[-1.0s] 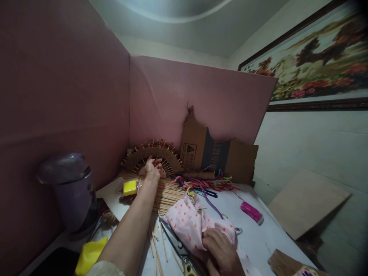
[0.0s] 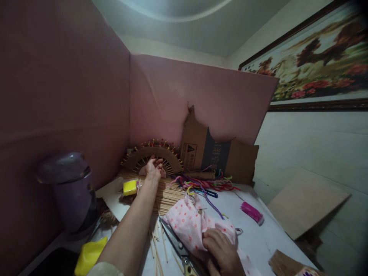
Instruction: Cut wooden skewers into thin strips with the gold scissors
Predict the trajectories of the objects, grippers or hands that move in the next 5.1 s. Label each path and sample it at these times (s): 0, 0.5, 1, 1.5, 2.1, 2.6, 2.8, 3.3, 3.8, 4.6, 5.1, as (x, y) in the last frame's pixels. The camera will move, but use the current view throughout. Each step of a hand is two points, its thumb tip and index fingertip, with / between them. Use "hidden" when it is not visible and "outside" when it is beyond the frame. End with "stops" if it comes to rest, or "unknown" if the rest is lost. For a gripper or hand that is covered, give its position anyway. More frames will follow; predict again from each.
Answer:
left hand: (156, 159)/(155, 154) (156, 159)/(157, 155) (153, 158)/(155, 157) (151, 158)/(152, 155) (152, 158)/(154, 154) (154, 157)/(157, 156) (152, 157)/(154, 157) (153, 158)/(156, 156) (151, 158)/(155, 157) (151, 157)/(155, 157) (177, 155)/(177, 153)

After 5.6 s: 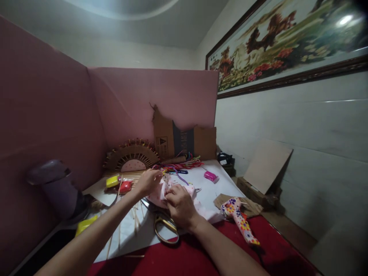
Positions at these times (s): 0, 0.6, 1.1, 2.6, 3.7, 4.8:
pink polka-dot cloth: (181, 194) (166, 196) (168, 192) (159, 220) (169, 222) (169, 224)
gold-handled scissors: (161, 219) (161, 219) (161, 219) (159, 180) (180, 192) (200, 173)
left hand: (160, 174)/(158, 174) (156, 205)/(154, 208) (149, 203)/(152, 199) (158, 189)/(164, 189) (171, 205)/(172, 197) (155, 216)/(157, 224)
right hand: (165, 201)/(165, 203) (163, 206)/(166, 208) (184, 187)/(181, 187) (168, 203)/(173, 216) (173, 191)/(175, 187) (200, 178)/(201, 176)

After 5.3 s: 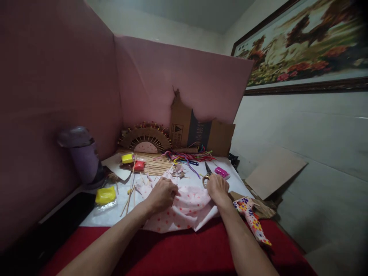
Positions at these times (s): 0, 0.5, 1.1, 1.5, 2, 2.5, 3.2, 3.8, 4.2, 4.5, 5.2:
pink polka-dot cloth: (181, 207) (173, 209) (181, 197) (177, 193) (196, 191) stops
long wooden skewer: (131, 186) (131, 186) (133, 173) (133, 165) (127, 160) (131, 149) (162, 153) (167, 149) (160, 151) stops
short wooden skewer piece: hidden hidden hidden hidden (149, 191) (160, 193) (167, 176) (164, 175) stops
left hand: (171, 193)/(178, 198) (166, 182)/(175, 181) (133, 180)/(136, 178) (136, 165)/(137, 169) (134, 155)/(134, 158) (147, 157)/(146, 159) (166, 179)/(165, 183) (166, 182)/(165, 185) (164, 181)/(162, 185) (164, 184)/(162, 185) (166, 174)/(165, 178)
right hand: (212, 180)/(210, 180) (180, 196)/(180, 196) (200, 178)/(200, 164) (169, 197)/(169, 193) (162, 186)/(157, 182) (166, 183)/(163, 183) (167, 186)/(163, 186) (167, 187)/(161, 188) (164, 190)/(159, 190) (164, 191)/(158, 192) (165, 192)/(159, 193)

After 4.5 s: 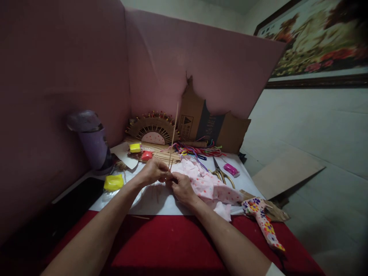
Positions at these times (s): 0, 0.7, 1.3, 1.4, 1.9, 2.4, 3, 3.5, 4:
gold-handled scissors: (220, 172) (220, 172) (220, 172) (220, 172) (220, 172) (220, 172) (220, 172) (219, 170) (229, 171)
long wooden skewer: (173, 142) (172, 142) (171, 143) (170, 144) (173, 144) (172, 144) (170, 143) (165, 146) (172, 147)
short wooden skewer piece: (171, 165) (170, 165) (170, 166) (169, 166) (170, 166) (170, 166) (177, 185) (183, 203) (183, 203)
left hand: (172, 176)/(170, 177) (176, 167)/(174, 171) (175, 171)/(172, 173) (173, 170)/(172, 173) (176, 166)/(174, 171) (176, 162)/(175, 169) (174, 159)/(171, 162) (168, 154)/(166, 159) (170, 156)/(168, 163)
right hand: (171, 183)/(166, 184) (173, 184)/(167, 185) (170, 183)/(165, 184) (171, 183)/(165, 185) (171, 183)/(165, 185) (172, 183)/(164, 183) (178, 173)/(175, 174) (217, 176)/(219, 174) (228, 167)/(229, 159)

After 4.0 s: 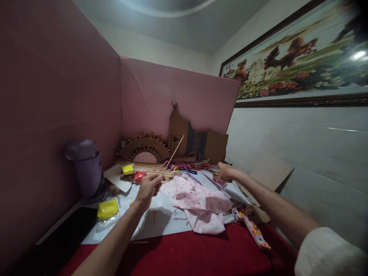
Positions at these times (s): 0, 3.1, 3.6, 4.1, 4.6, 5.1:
gold-handled scissors: (219, 182) (183, 196) stops
long wooden skewer: (167, 166) (171, 176) stops
left hand: (165, 175)/(163, 181) (169, 179)/(166, 187) (166, 182)/(164, 187) (168, 181)/(166, 187) (168, 185)/(166, 187) (168, 182)/(166, 188)
right hand: (216, 179)/(217, 171) (175, 201)/(179, 199) (176, 206)/(180, 202) unknown

